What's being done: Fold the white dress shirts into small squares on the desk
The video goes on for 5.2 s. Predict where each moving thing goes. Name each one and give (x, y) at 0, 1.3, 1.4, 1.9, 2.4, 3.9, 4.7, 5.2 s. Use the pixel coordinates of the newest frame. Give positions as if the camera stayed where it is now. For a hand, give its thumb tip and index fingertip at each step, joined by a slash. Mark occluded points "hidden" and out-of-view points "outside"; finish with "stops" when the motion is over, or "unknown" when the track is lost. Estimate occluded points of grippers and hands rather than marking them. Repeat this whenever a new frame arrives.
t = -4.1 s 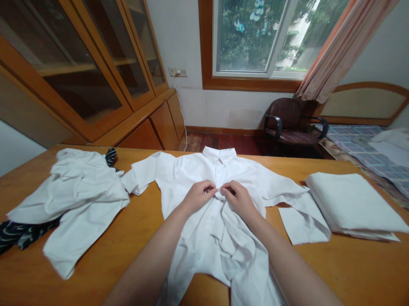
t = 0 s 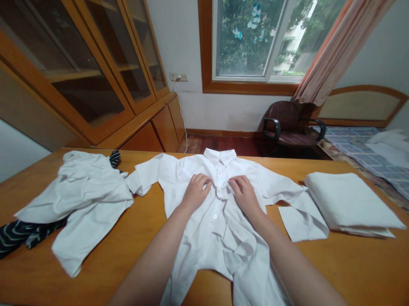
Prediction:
white button-up dress shirt: (217, 209) (213, 201) (213, 202) (212, 206) (212, 208) (212, 208) (215, 202) (214, 200)
left hand: (210, 184)/(212, 183) (206, 179)/(204, 169) (205, 179)/(204, 169) unknown
right hand: (232, 182)/(229, 183) (243, 210)/(241, 208) (241, 216)/(237, 208) (225, 265)/(221, 245) (226, 302)/outside (235, 219)/(233, 209) (221, 203)/(221, 201) (225, 198)/(223, 200)

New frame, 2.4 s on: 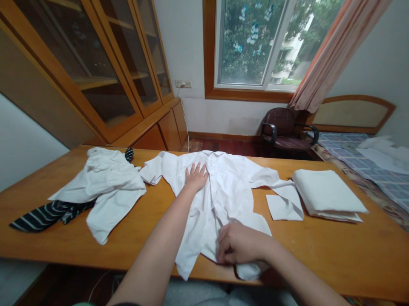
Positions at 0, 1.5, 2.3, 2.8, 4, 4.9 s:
left hand: (207, 173)/(205, 165) (208, 180)/(210, 181) (213, 195)/(214, 192) (211, 191)/(214, 193) (213, 189)/(213, 191) (215, 189)/(213, 193)
right hand: (223, 262)/(222, 269) (232, 204)/(230, 197) (221, 193)/(221, 192) (224, 189)/(222, 191) (227, 183)/(225, 186) (223, 188)/(222, 190)

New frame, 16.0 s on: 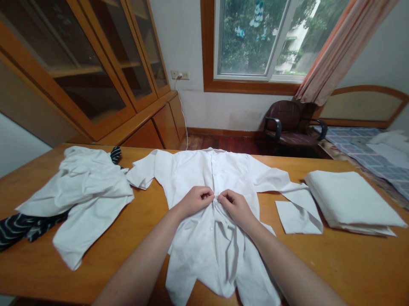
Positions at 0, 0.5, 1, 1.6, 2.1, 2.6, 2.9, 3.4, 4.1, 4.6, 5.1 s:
left hand: (214, 198)/(212, 202) (214, 197)/(212, 202) (214, 198)/(213, 202) (214, 197)/(213, 202) (214, 197)/(214, 201) (213, 198)/(213, 202) (214, 198)/(213, 202) (214, 199)/(214, 202) (207, 187)/(208, 192) (205, 188)/(210, 184) (206, 186)/(210, 178)
right hand: (219, 197)/(219, 202) (220, 197)/(219, 202) (219, 196)/(219, 201) (218, 198)/(219, 200) (217, 201)/(218, 200) (216, 200)/(218, 201) (215, 199)/(218, 202) (217, 200)/(217, 203) (235, 184)/(233, 187) (237, 199)/(237, 200) (243, 227)/(239, 231)

